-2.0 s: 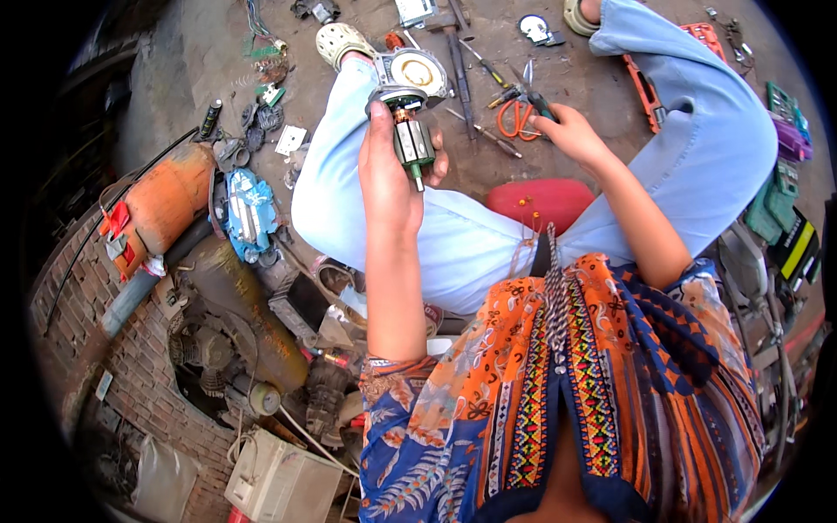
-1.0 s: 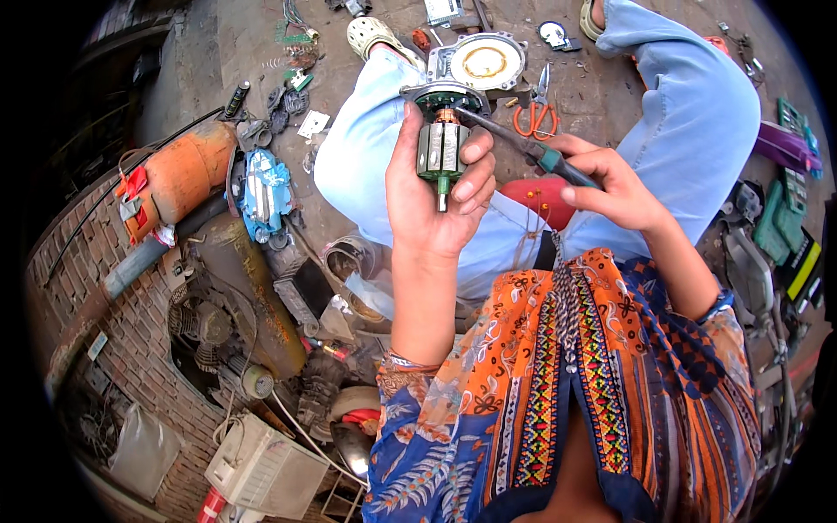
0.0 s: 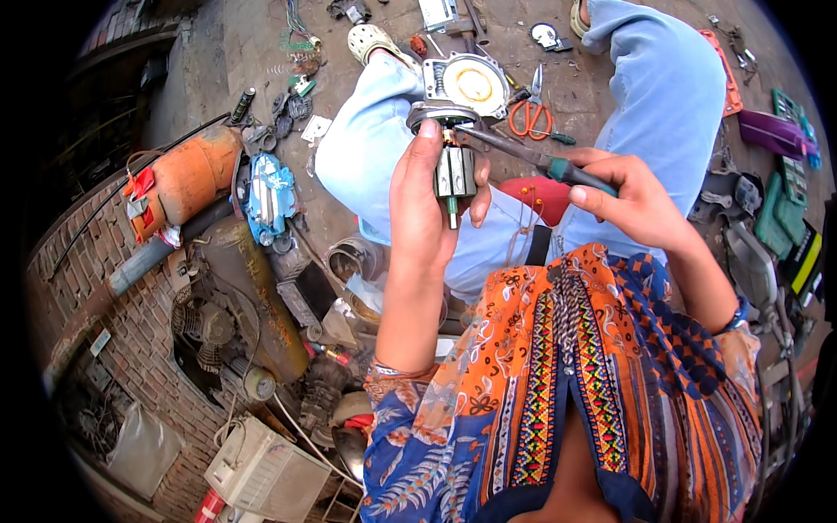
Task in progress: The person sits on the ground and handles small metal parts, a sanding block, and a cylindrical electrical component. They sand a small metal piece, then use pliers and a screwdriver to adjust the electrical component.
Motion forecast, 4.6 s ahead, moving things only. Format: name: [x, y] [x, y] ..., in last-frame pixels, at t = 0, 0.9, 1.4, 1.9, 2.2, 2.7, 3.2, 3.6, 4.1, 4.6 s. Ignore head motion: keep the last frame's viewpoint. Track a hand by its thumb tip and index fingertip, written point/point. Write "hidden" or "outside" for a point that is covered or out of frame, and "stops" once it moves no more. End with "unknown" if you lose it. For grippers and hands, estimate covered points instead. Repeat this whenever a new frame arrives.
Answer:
motor armature with silver gear housing: [451, 135] [446, 140] [431, 133] [420, 122] [416, 121] [423, 130] [425, 126] [428, 127] [430, 137] [430, 1]
green-handled long-nose pliers: [549, 165] [548, 165] [516, 166] [502, 155] [500, 153] [508, 154] [530, 154] [523, 162] [521, 159] [711, 155]
left hand: [417, 121]/[463, 140] [414, 122]/[462, 140] [399, 120]/[438, 135] [387, 116]/[429, 127] [380, 116]/[423, 125] [386, 129]/[428, 134] [390, 120]/[435, 134] [393, 121]/[439, 132] [389, 131]/[442, 140] outside
right hand: [571, 194]/[564, 197] [574, 180]/[577, 202] [525, 197]/[535, 188] [509, 180]/[527, 171] [508, 177]/[520, 155] [514, 174]/[520, 142] [543, 182]/[562, 186] [529, 190]/[537, 174] [533, 180]/[533, 145] [710, 175]/[705, 155]

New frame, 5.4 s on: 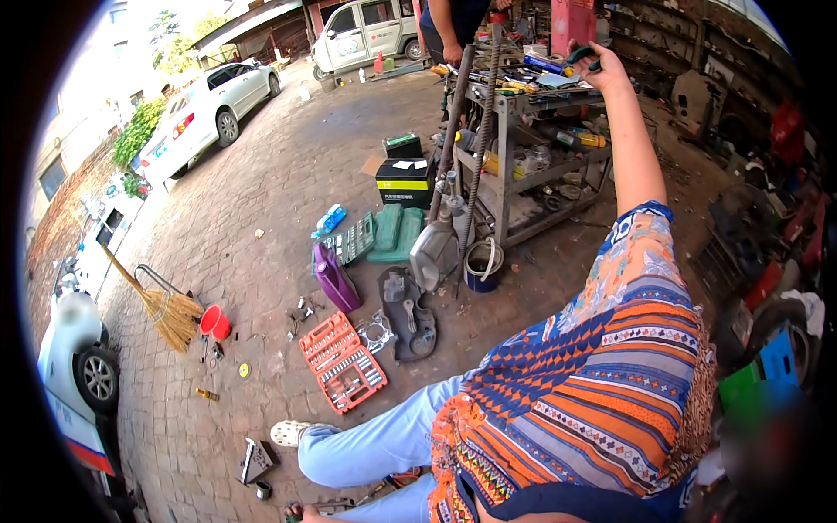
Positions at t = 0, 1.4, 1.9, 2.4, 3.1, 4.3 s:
motor armature with silver gear housing: [294, 513] outside outside outside outside outside
green-handled long-nose pliers: [581, 56] outside outside outside outside outside
left hand: [281, 522]/[277, 512] outside outside outside outside outside/[383, 522]
right hand: [589, 43]/[575, 42] [381, 516]/[382, 502] [388, 514]/[384, 496] [387, 500]/[387, 478] [392, 508]/[393, 491] [418, 498]/[423, 485]

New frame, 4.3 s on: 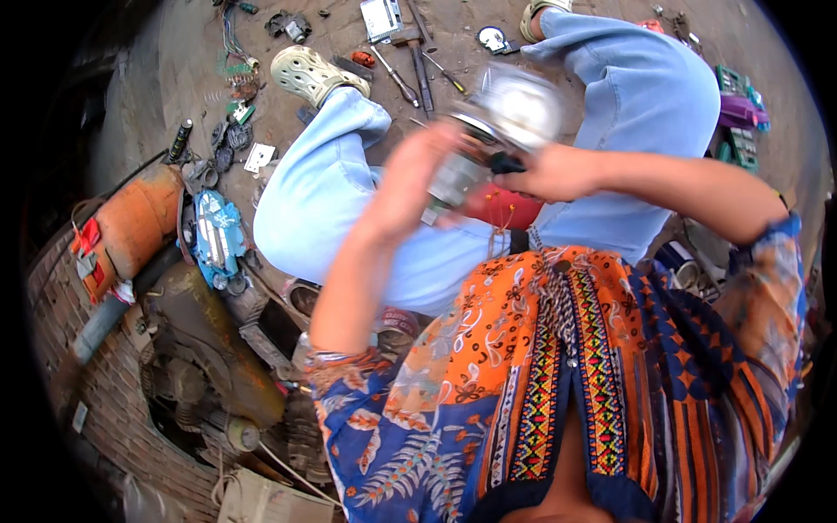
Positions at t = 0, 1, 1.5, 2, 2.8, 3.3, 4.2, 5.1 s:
motor armature with silver gear housing: [481, 141] [271, 71] [299, 84] [346, 80] [353, 80] [324, 85] [338, 100] [322, 96]
green-handled long-nose pliers: [501, 161] [532, 94] [559, 100] stops
small green-handled screwdriver: [506, 135] [506, 135] [528, 139] outside outside [385, 2] [394, 8] hidden
left hand: [457, 128]/[485, 149] [242, 76]/[275, 73] [256, 87]/[306, 75] [308, 69]/[358, 68] [318, 64]/[362, 71] [293, 76]/[336, 79] [310, 85]/[347, 92] [300, 75]/[331, 80]
right hand: [510, 186]/[520, 184] [530, 113]/[545, 113] [535, 148]/[538, 141] [498, 15]/outside [426, 43]/[420, 17] [416, 97]/[410, 79] [381, 48]/[390, 30] [377, 46]/[390, 33]

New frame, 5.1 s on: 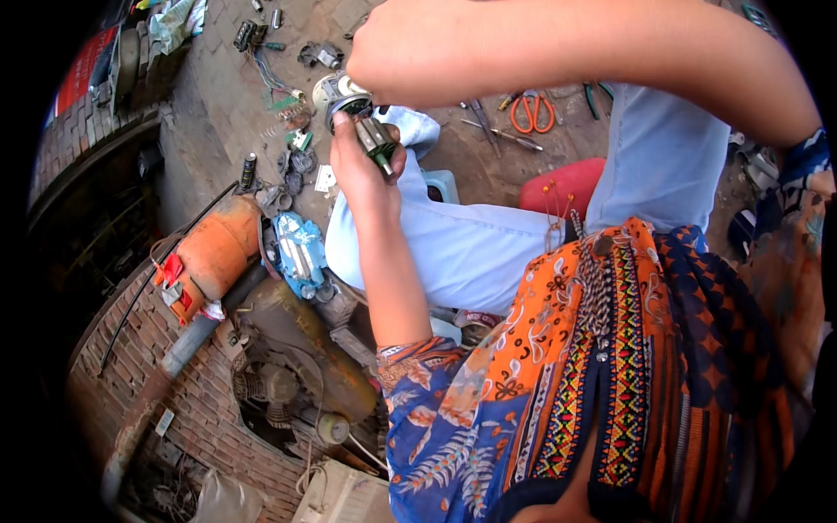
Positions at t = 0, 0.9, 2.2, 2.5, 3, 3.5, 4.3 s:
motor armature with silver gear housing: [366, 126] [423, 122] [378, 111] [372, 117] [386, 124] [387, 113] [388, 100]
green-handled long-nose pliers: [594, 94] [594, 94] [594, 94] [594, 94] [614, 74] [597, 88] [256, 205]
small green-handled screwdriver: hidden [461, 70] [523, 88] [551, 145] [563, 147] stops
left hand: [341, 112]/[371, 110] [395, 107]/[426, 113] [339, 130]/[385, 102] [342, 125]/[376, 115] [354, 132]/[398, 125] [352, 120]/[383, 117] [357, 96]/[390, 96]
right hand: [397, 80]/[407, 62] [461, 80]/[466, 77] [541, 111]/[547, 103] [558, 134]/[565, 121] [613, 105]/[630, 102] [585, 96]/[591, 108] [551, 166]/[571, 154]

